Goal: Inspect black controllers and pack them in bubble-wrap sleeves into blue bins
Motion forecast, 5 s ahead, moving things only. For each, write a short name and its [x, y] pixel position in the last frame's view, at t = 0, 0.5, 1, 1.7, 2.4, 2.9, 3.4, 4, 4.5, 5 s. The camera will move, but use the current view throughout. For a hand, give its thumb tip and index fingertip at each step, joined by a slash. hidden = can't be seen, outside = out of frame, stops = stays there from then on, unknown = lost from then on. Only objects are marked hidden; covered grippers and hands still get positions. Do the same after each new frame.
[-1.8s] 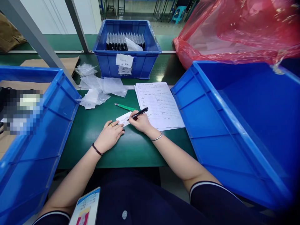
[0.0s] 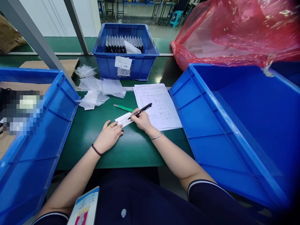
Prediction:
black marker pen: [141, 111] [148, 115] [146, 116] [145, 118] [143, 116] [141, 118] [139, 118] [139, 118] [139, 118] [136, 115]
small black pen cap: [122, 131] [115, 123] [117, 124] [117, 124] [120, 129] [122, 131] stops
left hand: [122, 132]/[123, 132] [116, 125]/[117, 123] [118, 126]/[120, 124] [117, 126]/[118, 124] [119, 130]/[121, 130] stops

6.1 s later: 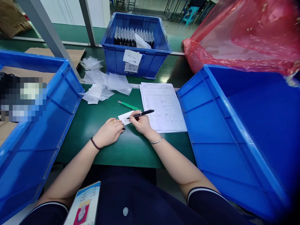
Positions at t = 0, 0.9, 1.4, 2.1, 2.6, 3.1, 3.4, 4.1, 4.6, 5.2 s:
black marker pen: [141, 114] [145, 117] [149, 116] [138, 116] [113, 105] [109, 105] [139, 115] [143, 114] [147, 110] [141, 117]
small black pen cap: [123, 129] [121, 122] [120, 121] [121, 119] [106, 115] [105, 115] [113, 122] [122, 130] hidden hidden
left hand: [123, 130]/[125, 129] [122, 124]/[122, 122] [121, 123]/[122, 122] [121, 121]/[122, 121] [111, 115]/[111, 115] [109, 115]/[109, 115] [117, 122]/[118, 121] [121, 130]/[125, 129] [122, 130]/[122, 132] [122, 130]/[122, 132]
right hand: [131, 117]/[131, 119] [133, 117]/[132, 122] [136, 116]/[135, 118] [125, 119]/[125, 119] [108, 108]/[110, 114] [105, 110]/[108, 114] [132, 112]/[127, 110] [133, 112]/[132, 112] [134, 114]/[134, 113] [131, 119]/[131, 120]

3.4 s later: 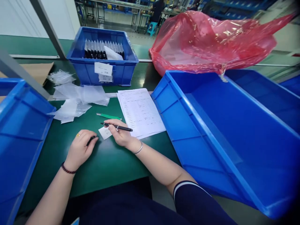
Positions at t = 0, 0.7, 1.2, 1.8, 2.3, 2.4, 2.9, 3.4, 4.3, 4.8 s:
black marker pen: [117, 127] [122, 124] [125, 119] [121, 126] stops
small black pen cap: [92, 139] [104, 145] hidden hidden hidden hidden hidden hidden hidden hidden
left hand: [97, 138]/[98, 137] [103, 145]/[108, 143] [104, 145]/[104, 147] stops
right hand: [109, 126]/[104, 124] [111, 125]/[110, 124] [113, 125]/[113, 125] [111, 131]/[112, 132] stops

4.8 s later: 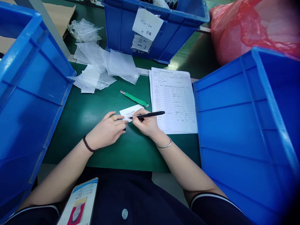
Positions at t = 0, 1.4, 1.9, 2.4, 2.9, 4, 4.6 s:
black marker pen: [147, 115] [148, 115] [149, 114] [161, 110] [160, 123] [109, 96] [85, 96]
small black pen cap: hidden hidden hidden [122, 125] [122, 121] [103, 106] hidden
small white paper label: [130, 113] [130, 113] [130, 113] [133, 116] [134, 125] stops
left hand: [125, 131]/[123, 132] [125, 131]/[124, 132] [124, 130]/[124, 131] [123, 127]/[124, 127] [124, 123]/[125, 120] [107, 106]/[106, 107] [95, 129]/[87, 113]
right hand: [134, 117]/[135, 120] [134, 117]/[135, 120] [135, 117]/[136, 119] [143, 111]/[144, 113] [141, 123]/[141, 125] [104, 105]/[105, 104] [89, 106]/[93, 109]

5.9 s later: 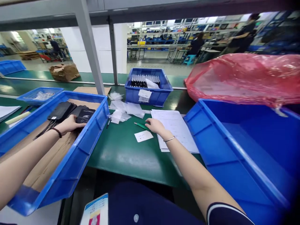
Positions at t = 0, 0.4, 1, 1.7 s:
right hand: [144, 125]/[143, 123] [149, 124]/[148, 123] [147, 131]/[142, 129] [142, 130]/[141, 129]

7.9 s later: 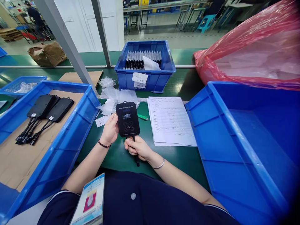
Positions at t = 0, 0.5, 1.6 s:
green utility knife: [142, 117] [142, 117] [147, 163]
black controller with cables: [127, 119] [114, 123] [101, 163]
left hand: [118, 114]/[121, 112] [106, 119]/[118, 114] [79, 159]/[104, 144]
right hand: [126, 139]/[127, 148] [126, 140]/[124, 143] [141, 155]/[135, 147]

